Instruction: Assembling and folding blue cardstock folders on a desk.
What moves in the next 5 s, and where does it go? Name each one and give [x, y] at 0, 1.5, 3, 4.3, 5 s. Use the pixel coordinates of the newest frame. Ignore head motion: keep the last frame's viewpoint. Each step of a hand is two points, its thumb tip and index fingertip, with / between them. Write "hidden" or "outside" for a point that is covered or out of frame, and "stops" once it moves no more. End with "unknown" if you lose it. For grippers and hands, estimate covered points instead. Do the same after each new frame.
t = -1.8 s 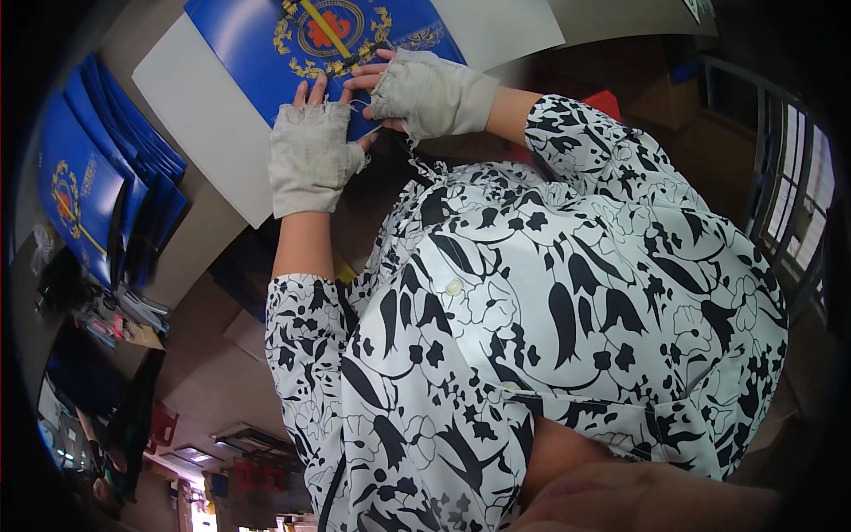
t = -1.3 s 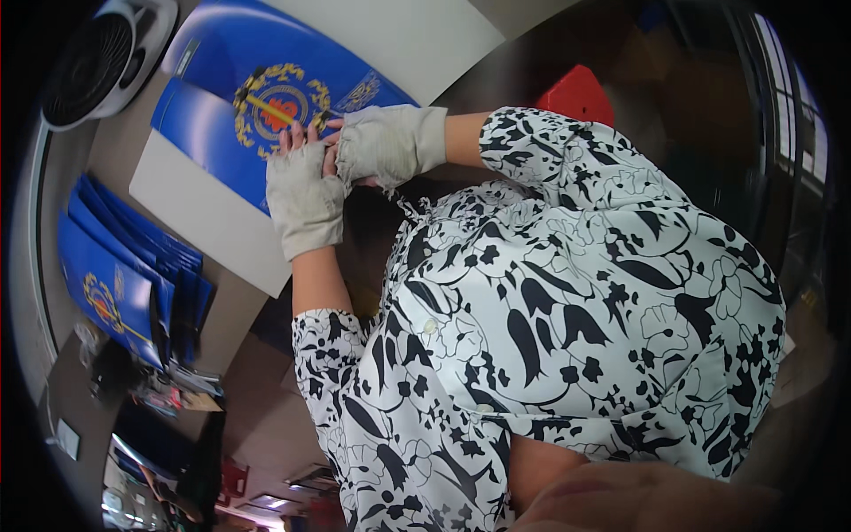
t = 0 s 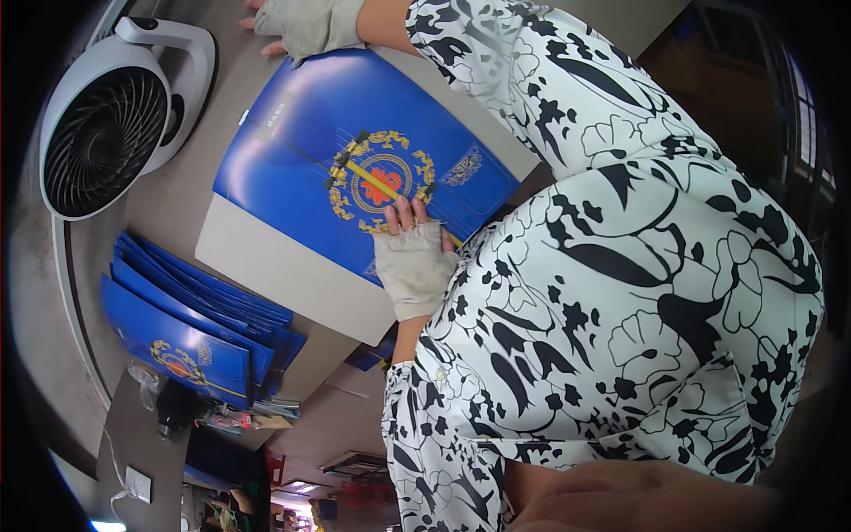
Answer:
blue cardstock folder with gold emblem: [366, 166] [218, 306] [186, 354] stops
blue cardstock folder with gold emblem: [299, 273] [299, 273] [324, 198] [345, 183] [359, 172]
left hand: [439, 237]/[411, 203] [296, 406]/[293, 418] [280, 288]/[252, 288] [299, 189]/[267, 178] [300, 180]/[268, 170]
right hand: [269, 52]/[242, 22] [388, 112]/[385, 79] [399, 113]/[399, 80] [359, 208]/[387, 191] [368, 199]/[393, 199]

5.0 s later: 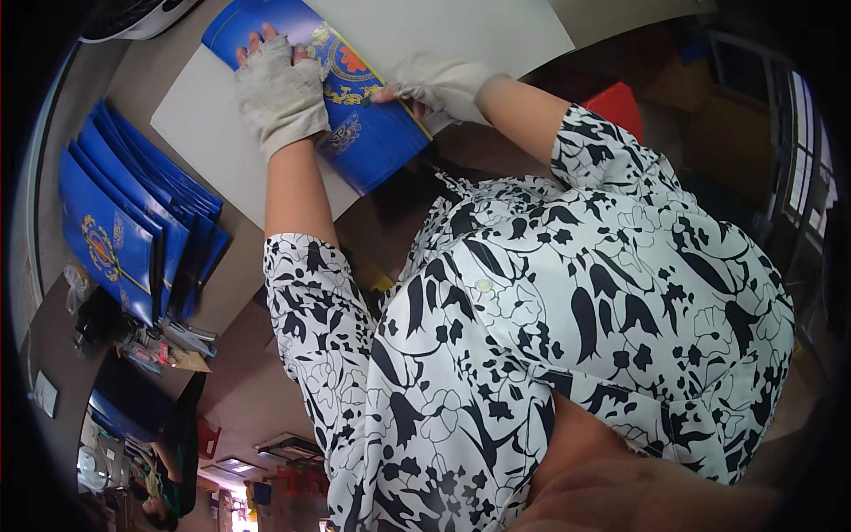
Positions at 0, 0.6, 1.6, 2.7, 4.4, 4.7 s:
blue cardstock folder with gold emblem: [366, 60] [343, 61] [324, 62] [327, 65] [329, 72] [354, 91]
left hand: [300, 47]/[268, 27] [363, 128]/[332, 100] [363, 131]/[328, 101] [311, 165]/[264, 158] [309, 148]/[263, 150] [272, 87]/[205, 98]
right hand: [371, 88]/[393, 97] [369, 93]/[376, 89] [365, 102]/[363, 91] [346, 117]/[336, 73] [355, 129]/[349, 79] [371, 155]/[366, 103]

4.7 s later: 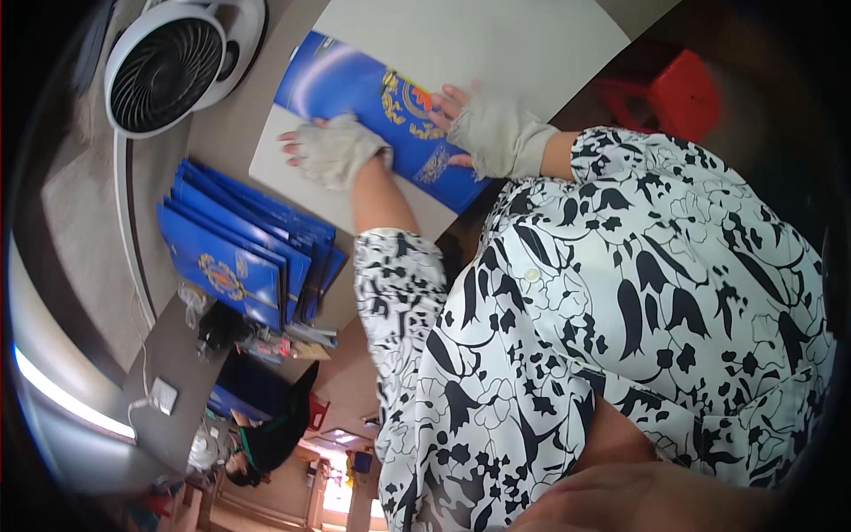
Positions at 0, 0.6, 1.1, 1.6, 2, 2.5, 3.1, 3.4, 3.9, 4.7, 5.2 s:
blue cardstock folder with gold emblem: [423, 100] [428, 108] [396, 83] [363, 106] [356, 104] [358, 95] [363, 95] [365, 99] [360, 103] [362, 93] [361, 90]
left hand: [340, 117]/[281, 141] [337, 106]/[287, 114] [386, 126]/[339, 145] [347, 152]/[303, 169] [365, 146]/[312, 152] [369, 141]/[334, 129] [380, 133]/[356, 116] [380, 130]/[355, 117] [387, 126]/[355, 115] [407, 126]/[389, 102] [428, 139]/[395, 120]
right hand: [452, 158]/[432, 112] [455, 162]/[438, 118] outside outside [468, 22]/outside [425, 124]/[384, 89] [420, 113]/[378, 82] [420, 113]/[379, 83] [414, 115]/[374, 78] [438, 133]/[405, 109] [473, 149]/[431, 132]

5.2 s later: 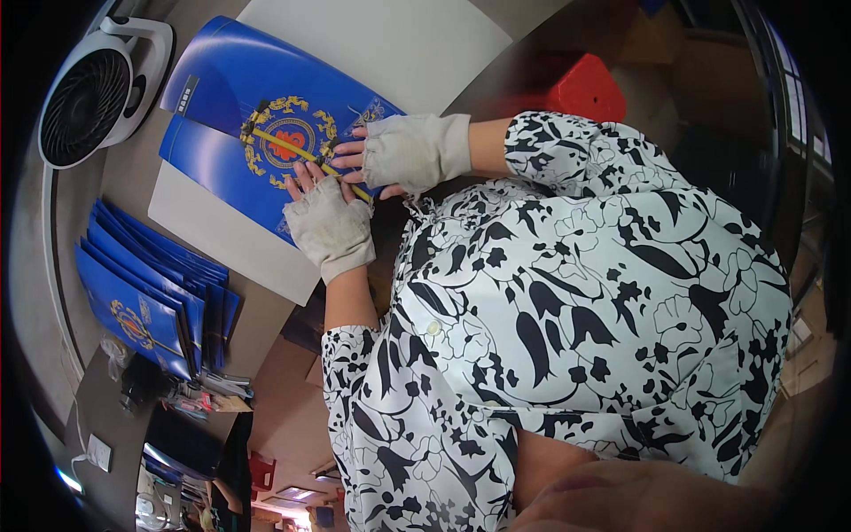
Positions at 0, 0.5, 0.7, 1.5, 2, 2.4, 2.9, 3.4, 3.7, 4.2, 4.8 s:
blue cardstock folder with gold emblem: [279, 130] [319, 124] [335, 123] [283, 127] [284, 129] [149, 287] [131, 315] [135, 323] stops
blue cardstock folder with gold emblem: [219, 233] [219, 233] [219, 233] [219, 233] [219, 233] [219, 233] [219, 233] [219, 233] [269, 161] [252, 178] [273, 134]
left hand: [341, 183]/[309, 162] [378, 194]/[340, 167] [395, 189]/[358, 160] [338, 191]/[303, 169] [364, 198]/[350, 162] [219, 375]/[215, 370] [187, 329]/[163, 318] [255, 259]/[229, 263] [256, 244]/[228, 256] [219, 245]/[220, 230] [215, 197]/[207, 176]
right hand: [385, 194]/[343, 176] [301, 91]/[250, 75] [231, 15]/outside [392, 211]/[345, 172] [393, 32]/[400, 6] [380, 42]/[390, 12] [400, 39]/[409, 10] [394, 45]/[402, 13] unknown

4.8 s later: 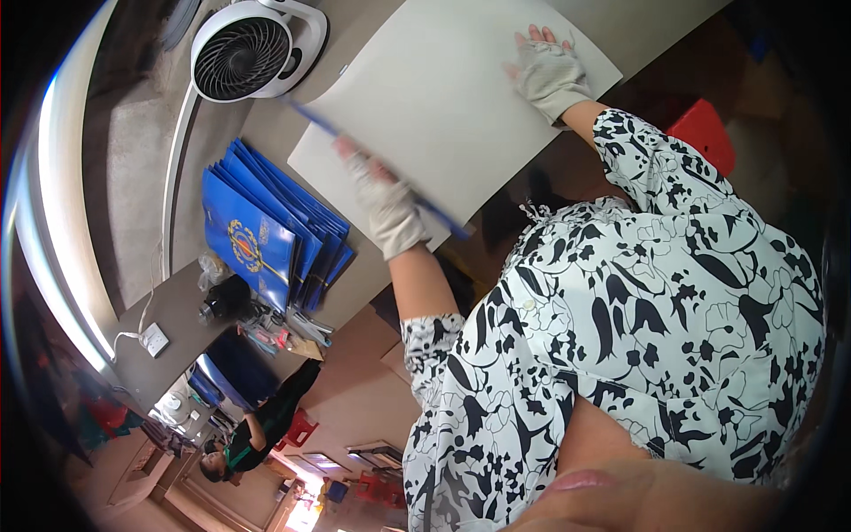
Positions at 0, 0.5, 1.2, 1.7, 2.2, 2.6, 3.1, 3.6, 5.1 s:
blue cardstock folder with gold emblem: [445, 106] [441, 118] [456, 109] [438, 106] [432, 104] [428, 109] [425, 112] [435, 112] [448, 119]
left hand: [362, 153]/[356, 135] [428, 122]/[402, 105] [418, 125]/[387, 109] unknown

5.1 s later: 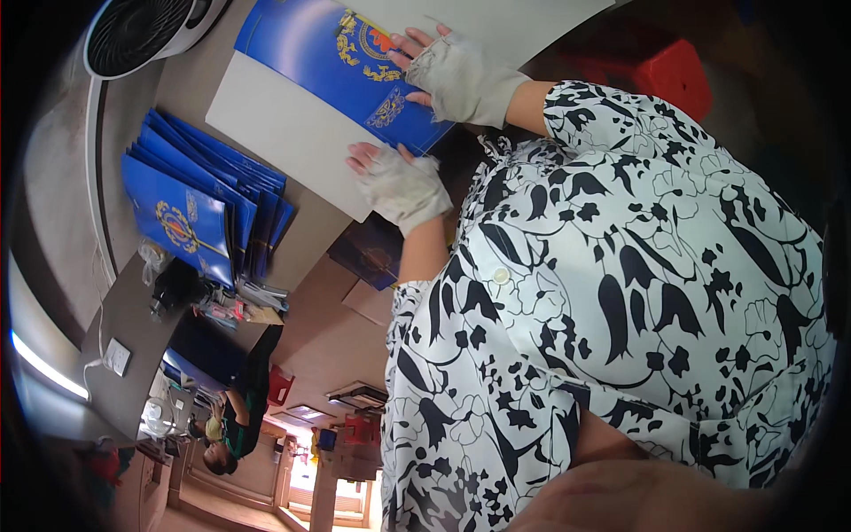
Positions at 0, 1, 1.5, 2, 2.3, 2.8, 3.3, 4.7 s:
blue cardstock folder with gold emblem: [383, 47] [341, 77] [336, 56] [341, 59] [344, 63] [337, 64] [346, 59] [344, 65]
left hand: [397, 151]/[352, 145] [328, 111]/[294, 107] [337, 99]/[308, 92] [343, 98]/[316, 87] [344, 99]/[317, 87] [368, 82]/[349, 57] [383, 89]/[352, 66] [379, 106]/[349, 80]
right hand: [410, 96]/[389, 55] outside [390, 83]/[350, 44] [387, 90]/[342, 29] [394, 92]/[353, 37] [399, 94]/[358, 40] [423, 70]/[384, 36] [480, 156]/[440, 109]

